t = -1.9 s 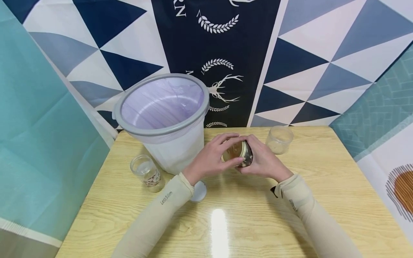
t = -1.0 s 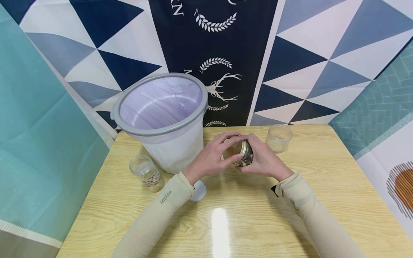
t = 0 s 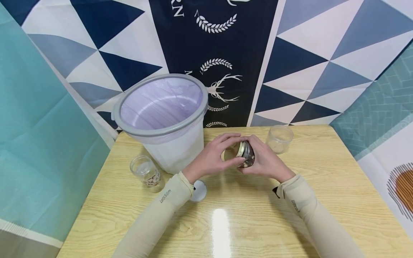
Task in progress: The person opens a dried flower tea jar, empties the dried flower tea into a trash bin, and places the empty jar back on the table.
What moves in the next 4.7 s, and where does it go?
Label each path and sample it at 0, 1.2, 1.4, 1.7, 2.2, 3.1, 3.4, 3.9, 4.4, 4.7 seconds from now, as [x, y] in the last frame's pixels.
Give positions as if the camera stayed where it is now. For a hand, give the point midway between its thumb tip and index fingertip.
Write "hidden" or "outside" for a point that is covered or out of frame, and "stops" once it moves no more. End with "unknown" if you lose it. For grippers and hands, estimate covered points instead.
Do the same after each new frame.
clear plastic tea jar: [248, 154] [248, 148] [250, 146] [251, 146] [250, 146] [250, 146] [251, 146] [251, 146] [252, 139] [249, 116]
gold metal jar lid: [239, 153] [224, 151] [222, 157] [219, 167] [217, 175] [217, 181] stops
left hand: [253, 150] [236, 150] [233, 157] [230, 165] [228, 173] [224, 182] [224, 180] [223, 178] [223, 169] [192, 134]
right hand: [246, 156] [252, 151] [253, 149] [254, 148] [253, 148] [252, 148] [253, 148] [253, 148] [254, 140] [250, 119]

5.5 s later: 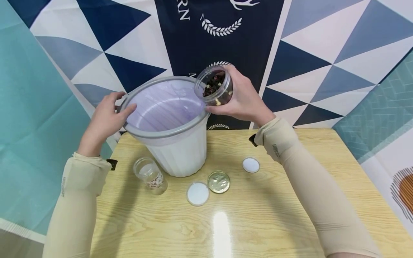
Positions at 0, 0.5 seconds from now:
clear plastic tea jar: [214, 86] [191, 70]
right hand: [217, 89] [198, 74]

